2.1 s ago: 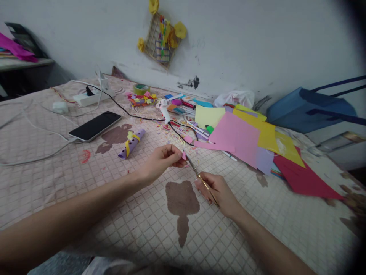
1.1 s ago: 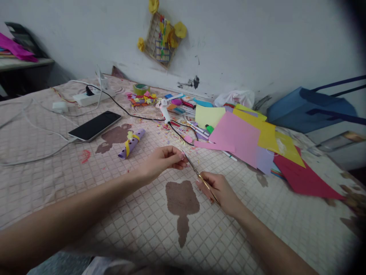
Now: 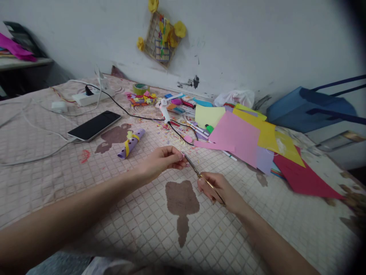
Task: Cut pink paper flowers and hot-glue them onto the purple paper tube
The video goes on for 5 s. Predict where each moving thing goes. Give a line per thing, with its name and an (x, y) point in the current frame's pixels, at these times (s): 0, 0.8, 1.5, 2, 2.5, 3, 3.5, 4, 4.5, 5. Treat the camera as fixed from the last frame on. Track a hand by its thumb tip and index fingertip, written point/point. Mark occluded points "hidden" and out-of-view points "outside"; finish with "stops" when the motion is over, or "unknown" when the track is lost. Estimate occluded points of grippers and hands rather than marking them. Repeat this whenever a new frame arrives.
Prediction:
gold-handled scissors: (202, 177) (203, 178) (205, 169) (205, 165) (202, 168) (204, 170) (197, 177) (197, 177) (203, 172) (208, 162)
small pink paper flower: (183, 157) (183, 157) (185, 162) (188, 167) (192, 174) (188, 164) (183, 155) (183, 155) (183, 156) (179, 159)
left hand: (185, 156)/(181, 159) (185, 158)/(181, 160) (187, 160)/(184, 164) (192, 169)/(187, 169) (195, 176)/(191, 175) (190, 164)/(185, 166) (184, 155)/(181, 158) (185, 155)/(181, 158) (181, 151)/(179, 154) (181, 157)/(178, 159)
right hand: (198, 178)/(203, 193) (199, 180)/(209, 194) (201, 172)/(203, 185) (194, 175)/(194, 177) (193, 177)/(194, 180) (199, 172)/(196, 184) (192, 178)/(195, 191) (192, 179)/(198, 192) (198, 173)/(202, 184) (213, 164)/(211, 162)

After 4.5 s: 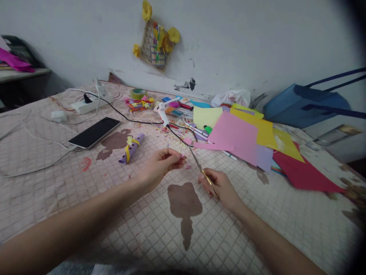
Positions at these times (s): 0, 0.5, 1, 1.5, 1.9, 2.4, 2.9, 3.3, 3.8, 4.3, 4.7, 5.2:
gold-handled scissors: (204, 173) (208, 163) stops
small pink paper flower: (184, 158) (180, 161) (183, 170) (183, 169) (184, 172) (185, 172) (185, 170) (185, 172) (185, 173) (180, 179) stops
left hand: (181, 154)/(179, 157) (181, 159)/(179, 162) (185, 170)/(182, 171) (185, 169)/(183, 170) (185, 172)/(183, 174) (187, 174)/(184, 172) (185, 173)/(184, 170) (185, 173)/(184, 169) (187, 175)/(183, 177) (166, 154)/(166, 155) (168, 160)/(171, 161) (169, 161)/(169, 160)
right hand: (199, 174)/(204, 186) (213, 164)/(211, 162) (185, 170)/(183, 174) (188, 171)/(186, 177) (187, 174)/(185, 178) (187, 174)/(187, 179) (187, 171)/(186, 178) (188, 172)/(188, 178) (186, 173)/(187, 179) stops

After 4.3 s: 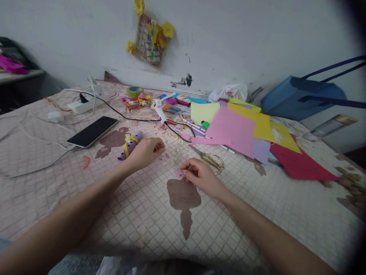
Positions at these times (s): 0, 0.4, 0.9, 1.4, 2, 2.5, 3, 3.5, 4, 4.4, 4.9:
small pink paper flower: (167, 156) (167, 156) (167, 155) (173, 159) (182, 165) (183, 167) (183, 165) (180, 165) (174, 160) (170, 156) (165, 151)
left hand: (164, 150)/(164, 151) (166, 156)/(169, 157) (168, 156)/(168, 156) (171, 158)/(169, 159) (183, 166)/(181, 166) (184, 166)/(183, 167) (184, 168)/(180, 168) (180, 164)/(178, 166) (171, 158)/(172, 161) (163, 155)/(165, 156) (142, 132)/(143, 134)
right hand: (184, 172)/(182, 173) (183, 171)/(182, 173) (184, 170)/(183, 173) (185, 167)/(185, 171) (184, 164)/(183, 167) (185, 165)/(187, 168) (183, 166)/(185, 170) (184, 166)/(186, 172) (184, 166)/(186, 175) (185, 165)/(187, 175) (186, 163)/(187, 172)

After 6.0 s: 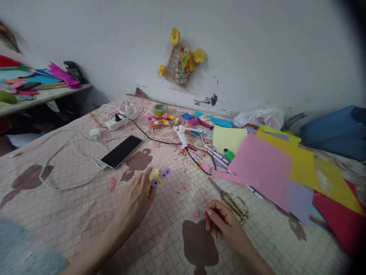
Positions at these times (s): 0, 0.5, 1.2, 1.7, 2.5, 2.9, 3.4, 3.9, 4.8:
small pink paper flower: (184, 186) (184, 186) (186, 184) (188, 183) (174, 163) (163, 155) (159, 155) (160, 161) (160, 161)
purple paper tube with yellow strip: (152, 183) (155, 193) (153, 197) stops
white hot glue gun: (182, 134) (182, 134) (182, 134) (182, 134) (182, 134) (180, 132) (192, 130) (194, 155) (192, 157)
left hand: (153, 186)/(153, 170) (154, 195)/(150, 177) (185, 186)/(184, 185) (188, 188)/(187, 177) (171, 162)/(170, 165) (163, 154)/(162, 158) (155, 154)/(156, 154) (155, 162)/(157, 159) (155, 162)/(158, 159)
right hand: (207, 209)/(206, 218) (207, 209)/(207, 218) (208, 211)/(207, 219) (192, 188)/(188, 180) (183, 161)/(181, 161) (179, 141)/(183, 140) (191, 139)/(195, 146) (194, 165)/(200, 177) (192, 167)/(199, 177)

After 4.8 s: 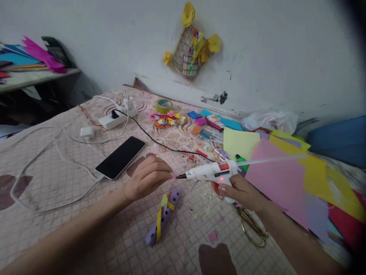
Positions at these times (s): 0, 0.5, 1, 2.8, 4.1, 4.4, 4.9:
small pink paper flower: (213, 237) (213, 237) (213, 237) (213, 237) hidden hidden (181, 185)
small pink paper flower: (174, 176) (174, 186) (176, 189) stops
white hot glue gun: (215, 173) (215, 166) hidden (217, 163) (221, 166) (220, 165) (227, 169)
left hand: (170, 180)/(175, 177) (174, 185)/(169, 186) (177, 189)/(171, 190) (177, 184)/(170, 186) (212, 235)/(213, 241) (210, 241)/(210, 244) (182, 184)/(178, 183)
right hand: (217, 187)/(221, 196) (214, 175)/(218, 189) unknown

